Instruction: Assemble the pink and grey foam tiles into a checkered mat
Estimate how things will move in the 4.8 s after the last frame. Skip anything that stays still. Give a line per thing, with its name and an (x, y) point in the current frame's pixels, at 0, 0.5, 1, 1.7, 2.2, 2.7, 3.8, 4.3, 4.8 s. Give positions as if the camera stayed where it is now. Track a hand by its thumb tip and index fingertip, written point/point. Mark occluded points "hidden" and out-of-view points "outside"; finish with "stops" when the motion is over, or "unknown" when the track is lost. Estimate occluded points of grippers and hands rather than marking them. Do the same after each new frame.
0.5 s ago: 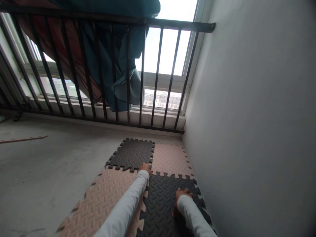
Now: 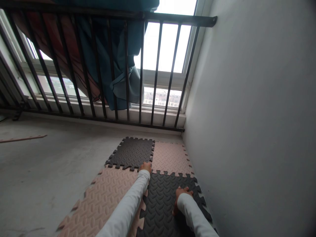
left hand: (150, 167)/(150, 165) (150, 167)/(150, 164) (147, 174)/(147, 170) (126, 171)/(122, 164) (114, 174)/(110, 166) (116, 179)/(113, 167) stops
right hand: (175, 221)/(178, 186) (175, 220)/(178, 186) (174, 220)/(177, 187) (174, 217)/(177, 185) (174, 218)/(177, 186) (164, 185)/(170, 170) (147, 144)/(152, 141) stops

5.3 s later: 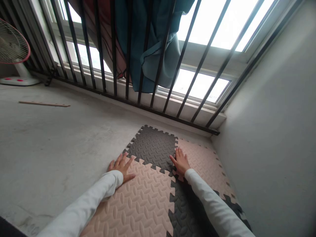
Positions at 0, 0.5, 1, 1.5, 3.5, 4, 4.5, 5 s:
pink foam tile: (138, 201) (138, 201) (138, 201) (138, 201) (138, 201) (138, 201) (138, 201) (128, 202)
right hand: (170, 156)/(177, 148) (167, 164)/(174, 154) (176, 185)/(177, 173) unknown

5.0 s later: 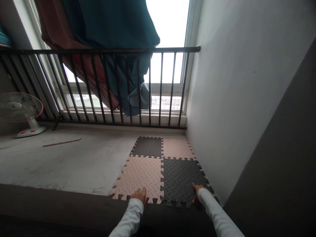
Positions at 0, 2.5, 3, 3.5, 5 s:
grey foam tile: (148, 147) hidden (118, 189) (121, 197) hidden
pink foam tile: (139, 176) hidden hidden (86, 174) (119, 187)

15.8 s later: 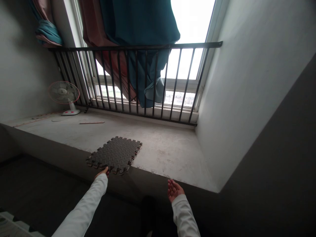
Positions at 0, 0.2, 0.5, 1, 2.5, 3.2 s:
grey foam tile: (115, 154) (115, 153) (115, 153) (114, 152) (105, 149) (145, 157)
left hand: (109, 165)/(107, 170) (118, 167)/(116, 173) (126, 168)/(125, 171) (123, 166)/(123, 165) (108, 166)/(102, 166) (164, 172)/(162, 172)
right hand: (171, 181)/(171, 179) (171, 181)/(171, 179) (171, 181)/(171, 179) (172, 181)/(172, 180) (170, 180)/(171, 180) (187, 184)/(191, 182)

